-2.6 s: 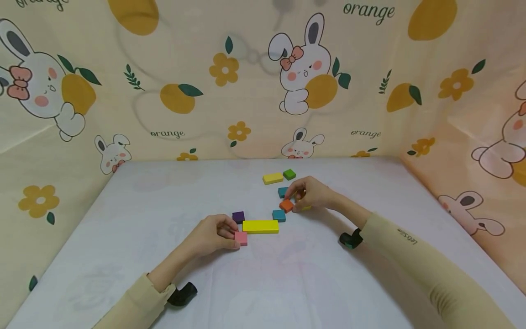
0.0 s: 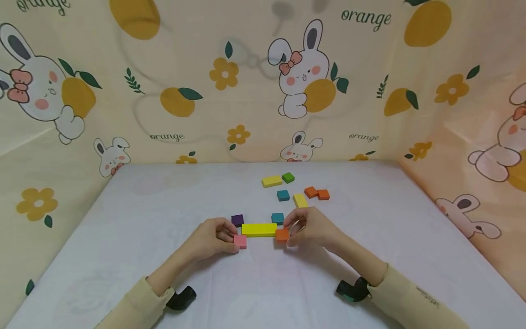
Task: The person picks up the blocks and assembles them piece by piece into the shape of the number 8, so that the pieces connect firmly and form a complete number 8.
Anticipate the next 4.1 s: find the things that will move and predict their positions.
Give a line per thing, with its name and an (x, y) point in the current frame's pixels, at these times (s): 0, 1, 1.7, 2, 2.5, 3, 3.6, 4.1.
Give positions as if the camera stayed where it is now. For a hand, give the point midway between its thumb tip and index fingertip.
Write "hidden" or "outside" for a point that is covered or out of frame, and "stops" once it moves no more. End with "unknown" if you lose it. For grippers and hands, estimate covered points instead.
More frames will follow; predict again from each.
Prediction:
left hand: (243, 240) (243, 240) (242, 241) (243, 240) (243, 240) (243, 240) (240, 228) (263, 198)

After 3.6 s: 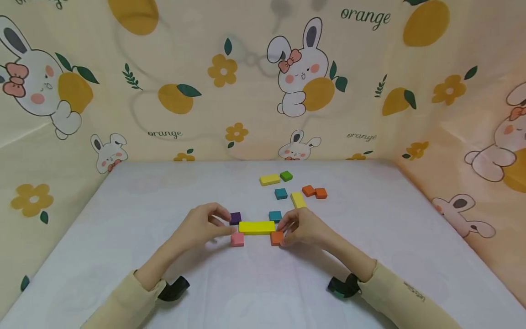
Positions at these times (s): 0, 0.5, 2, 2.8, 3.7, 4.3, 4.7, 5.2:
teal square block: (280, 193) (280, 193) (282, 192) (275, 190) (255, 205) (235, 238) (235, 251) (236, 253)
left hand: (238, 225) (261, 196) (284, 191) (278, 190) (260, 206) (240, 239) (239, 251) (241, 254)

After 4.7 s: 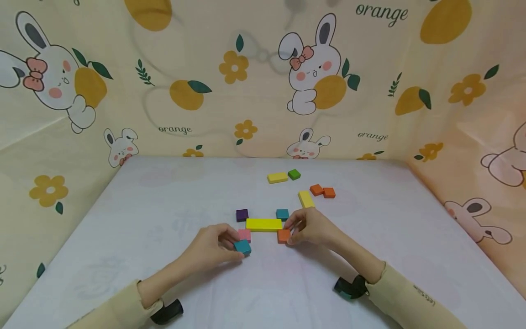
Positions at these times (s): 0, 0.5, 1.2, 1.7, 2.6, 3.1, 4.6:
left hand: (247, 249) (248, 251) (250, 250) (253, 250) (253, 250) (251, 243) (247, 234)

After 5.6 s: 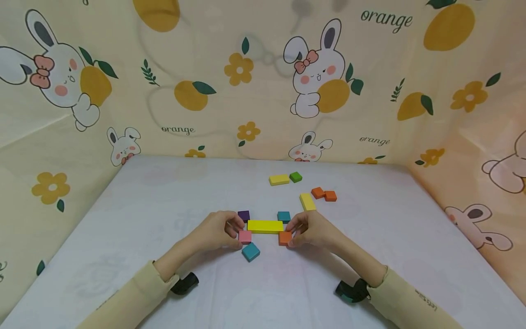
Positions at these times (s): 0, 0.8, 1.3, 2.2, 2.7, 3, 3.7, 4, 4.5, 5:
orange square block: (330, 196) (330, 196) (330, 196) (330, 196) (330, 196) (330, 195) (330, 196) (335, 195) (326, 202) (305, 221)
right hand: (293, 237) (292, 237) (293, 237) (333, 189) (340, 192) (338, 194) (337, 195) (342, 194) (335, 204) (315, 222)

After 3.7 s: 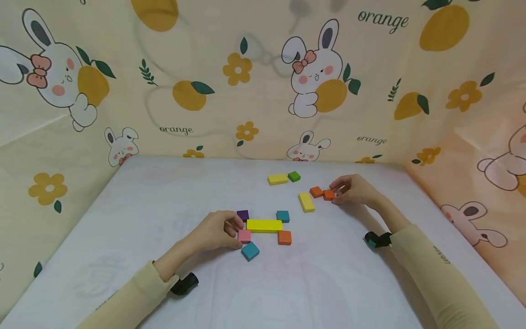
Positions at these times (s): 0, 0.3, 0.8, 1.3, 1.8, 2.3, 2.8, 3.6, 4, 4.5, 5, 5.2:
orange square block: (329, 195) (334, 194) (325, 201) (304, 220) (292, 239) (283, 251) (283, 255) (285, 254) (283, 252) stops
right hand: (336, 194) (340, 194) (333, 203) (313, 221) (299, 239) (292, 250) (291, 252) (293, 256) (292, 255) stops

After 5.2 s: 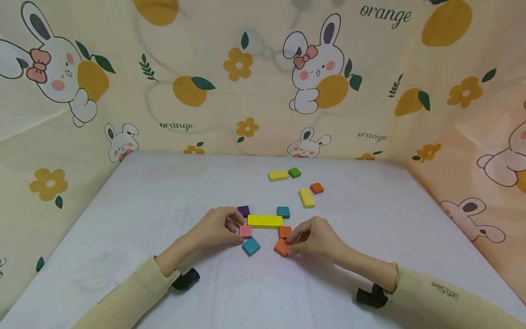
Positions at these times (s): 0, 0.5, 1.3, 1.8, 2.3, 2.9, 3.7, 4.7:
right hand: (293, 247) (294, 247) (317, 179) (319, 186) (314, 192) (314, 194) (308, 199) (309, 202)

